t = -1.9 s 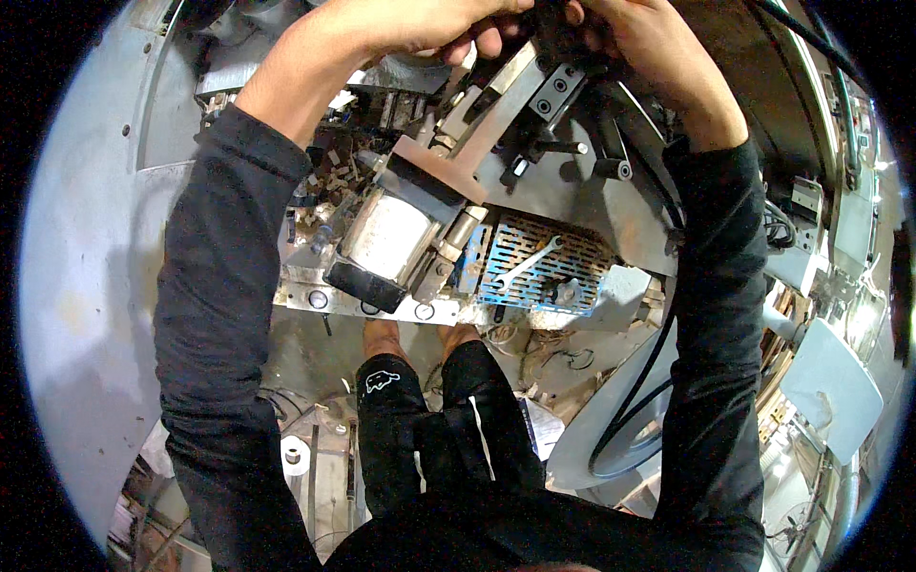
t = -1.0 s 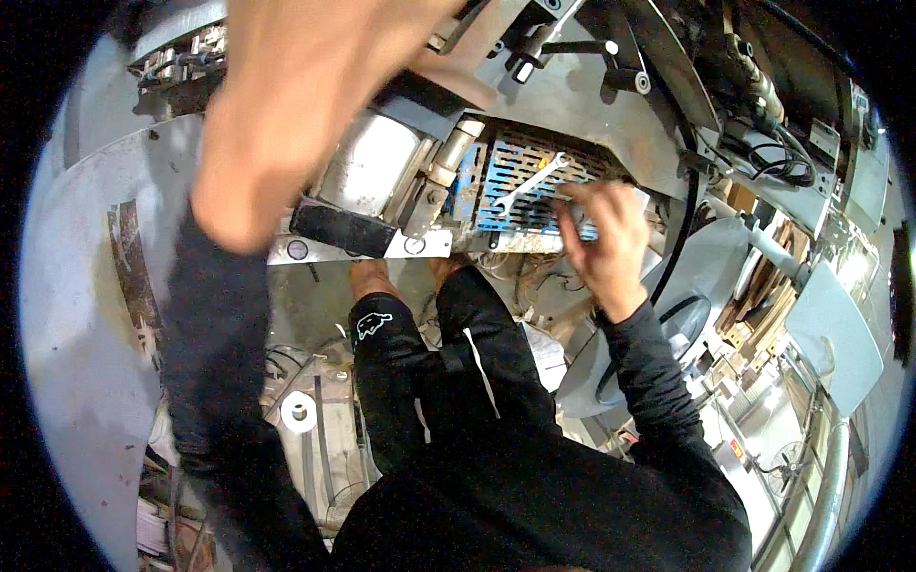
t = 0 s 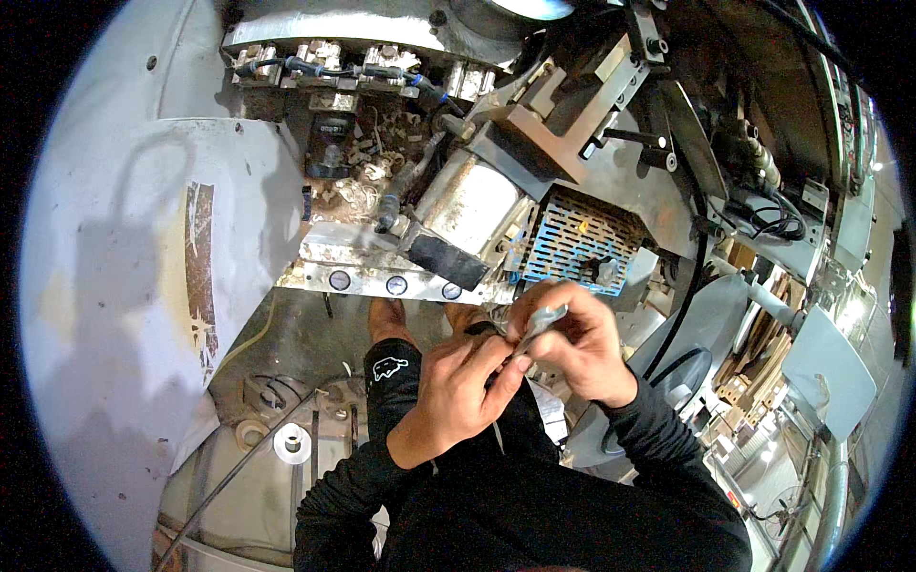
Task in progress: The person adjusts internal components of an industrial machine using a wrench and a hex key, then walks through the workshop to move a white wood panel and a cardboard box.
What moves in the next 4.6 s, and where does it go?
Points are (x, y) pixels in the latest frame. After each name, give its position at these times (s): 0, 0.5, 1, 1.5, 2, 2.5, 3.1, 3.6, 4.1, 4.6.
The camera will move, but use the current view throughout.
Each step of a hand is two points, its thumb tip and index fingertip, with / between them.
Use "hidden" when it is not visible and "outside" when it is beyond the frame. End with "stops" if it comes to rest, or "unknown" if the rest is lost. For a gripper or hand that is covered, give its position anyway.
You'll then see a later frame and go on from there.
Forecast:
silver open-end wrench: (530, 335) (527, 303) (529, 314) (569, 263) (568, 229) stops
left hand: (524, 362)/(511, 351) (520, 337)/(509, 334) (525, 344)/(514, 342) (557, 309)/(543, 291) outside outside outside outside outside (547, 304)/(531, 304)
right hand: (544, 331)/(544, 300) (682, 156)/(714, 151) (678, 159)/(715, 157) (678, 152)/(716, 150) (665, 143)/(710, 157) (665, 142)/(711, 156) (668, 143)/(715, 159) (667, 144)/(717, 159) (665, 141)/(712, 156) (657, 134)/(702, 145)

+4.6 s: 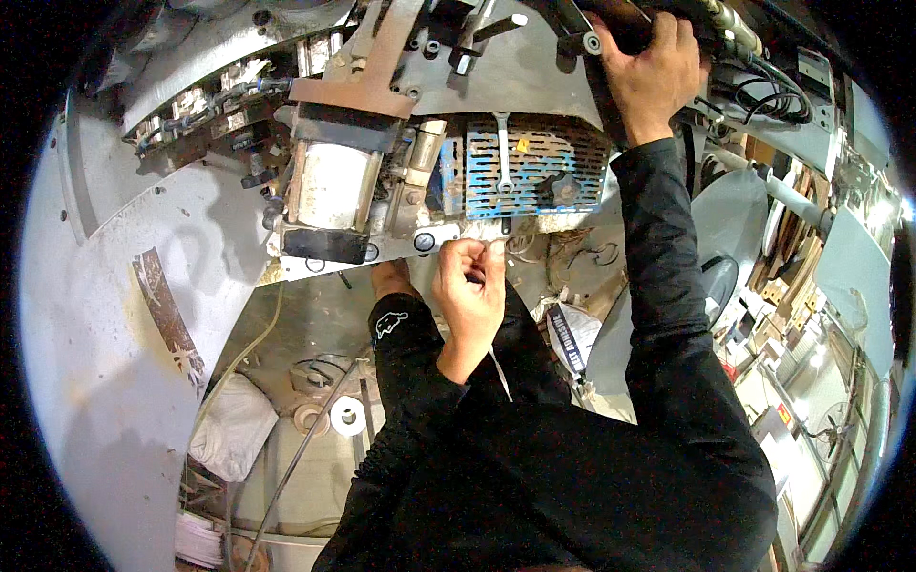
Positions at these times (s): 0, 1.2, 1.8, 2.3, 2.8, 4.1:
silver open-end wrench: (504, 152) (238, 13) hidden hidden hidden hidden
left hand: (501, 241)/(486, 244) (252, 32)/outside unknown
right hand: (589, 19)/(650, 18) (604, 25)/(655, 23) (624, 34)/(668, 23) (619, 32)/(672, 24) stops

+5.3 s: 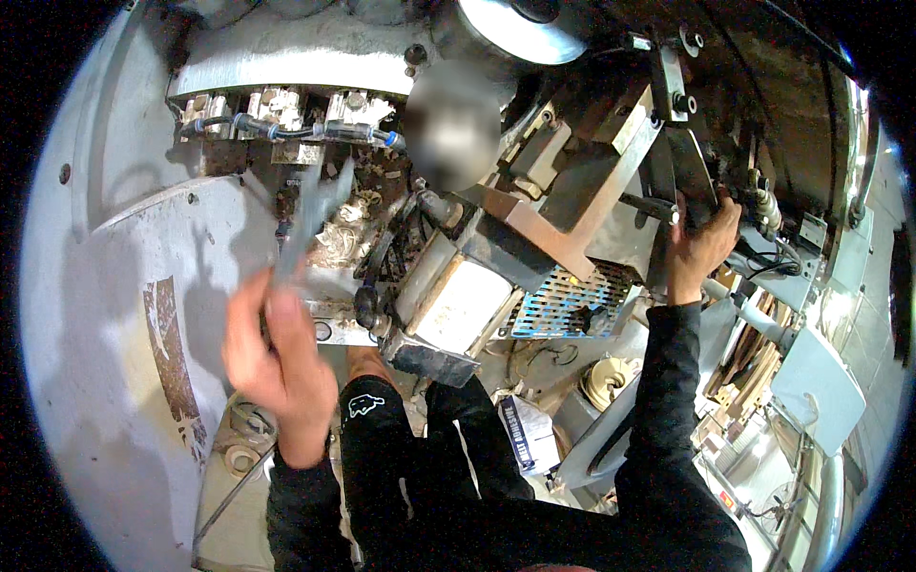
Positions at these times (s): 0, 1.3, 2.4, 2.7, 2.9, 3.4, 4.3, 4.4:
silver open-end wrench: (299, 237) (547, 299) stops
left hand: (281, 298)/(275, 271) outside (611, 3)/outside outside (203, 215)/(282, 163) (382, 440)/(392, 432) (402, 421)/(412, 417) (403, 421)/(413, 416)
right hand: (674, 191)/(716, 191) (659, 170)/(709, 184) (663, 174)/(713, 195) (677, 199)/(718, 187) (683, 213)/(715, 190) (686, 212)/(714, 190) (672, 179)/(716, 189) (671, 180)/(715, 189)

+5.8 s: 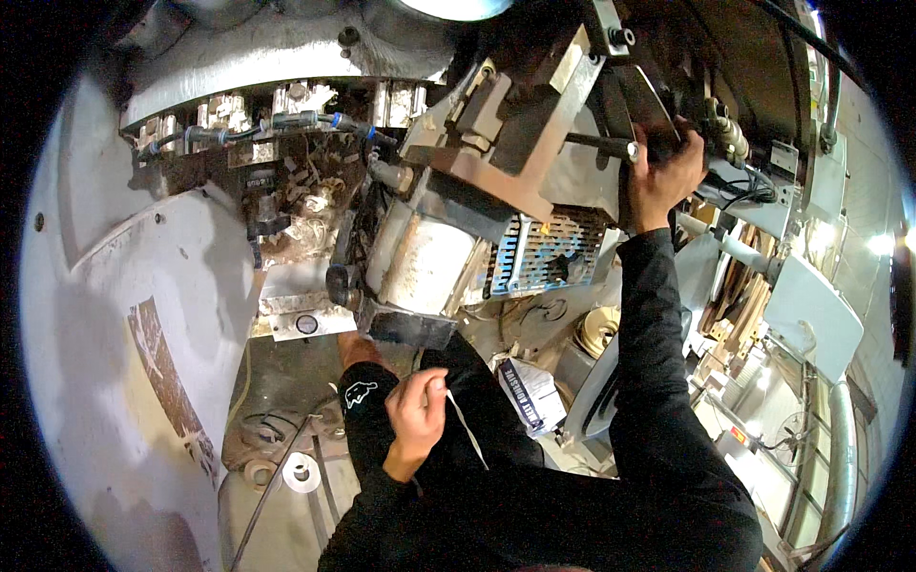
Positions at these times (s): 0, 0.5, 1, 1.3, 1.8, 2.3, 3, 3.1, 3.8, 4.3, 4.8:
silver open-end wrench: (518, 253) (518, 252) (497, 241) (494, 248) (491, 364) (501, 283) hidden hidden hidden hidden hidden
left hand: (439, 378)/(440, 373) (523, 273)/(506, 265) (507, 268)/(491, 256) (501, 287)/(484, 267) (490, 376)/(485, 365) (506, 294)/(498, 283) (413, 403)/(406, 391) (379, 412)/(373, 400) (360, 417)/(352, 398) (443, 443)/(436, 427) (481, 465)/(476, 453)
right hand: (636, 128)/(678, 122) (637, 129)/(671, 111) (629, 108)/(674, 116) (643, 132)/(678, 116) (631, 116)/(671, 120) (629, 110)/(669, 109) (628, 122)/(670, 116) (640, 133)/(680, 125) (454, 472)/(459, 468) (447, 456)/(445, 448) (471, 461)/(467, 458)

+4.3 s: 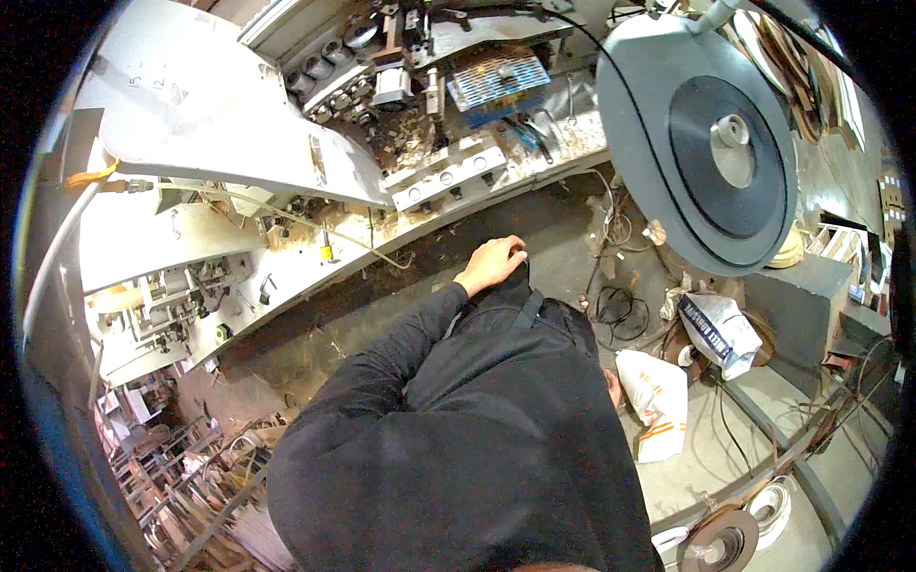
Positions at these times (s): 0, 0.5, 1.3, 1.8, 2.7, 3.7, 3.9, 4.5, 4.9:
left hand: (524, 255)/(520, 248) (578, 288)/(572, 278) (709, 262)/(709, 254) (774, 255)/(774, 247) (849, 108)/(830, 88) unknown
right hand: (607, 373)/(607, 369) (646, 394)/(642, 394) (625, 416)/(623, 412) (747, 360)/(744, 358) (866, 164)/(855, 159) (841, 172)/(838, 177) (840, 166)/(837, 171) (846, 168)/(844, 173) (862, 188)/(861, 190)

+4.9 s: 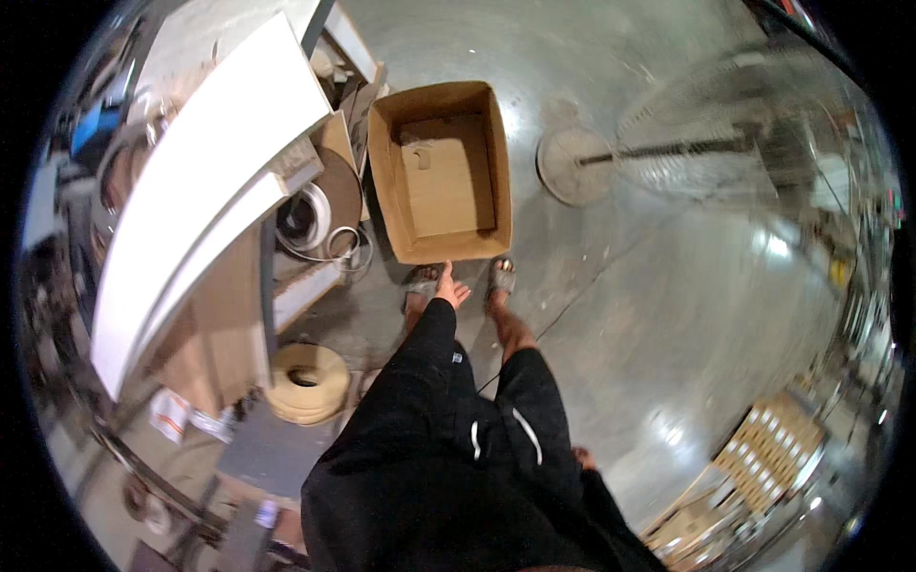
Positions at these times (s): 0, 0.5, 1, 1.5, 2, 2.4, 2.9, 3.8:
open brown cardboard box: (441, 173) (442, 212) (424, 312) (457, 345) (610, 344) (817, 310) (789, 265) (789, 265)
left hand: (447, 258)/(447, 275) (478, 284)/(478, 282) (478, 365)/(484, 356) (406, 440)/(394, 428) (397, 451)/(371, 425) (779, 332)/(782, 298) (535, 368)/(530, 352) (525, 98)/(514, 86)
right hand: (575, 445)/(569, 445) (638, 406)/(636, 405) (633, 343)/(629, 347) (548, 371)/(544, 352) (585, 434)/(580, 422) (739, 401)/(739, 397) (545, 414)/(542, 417) (601, 308)/(597, 317)

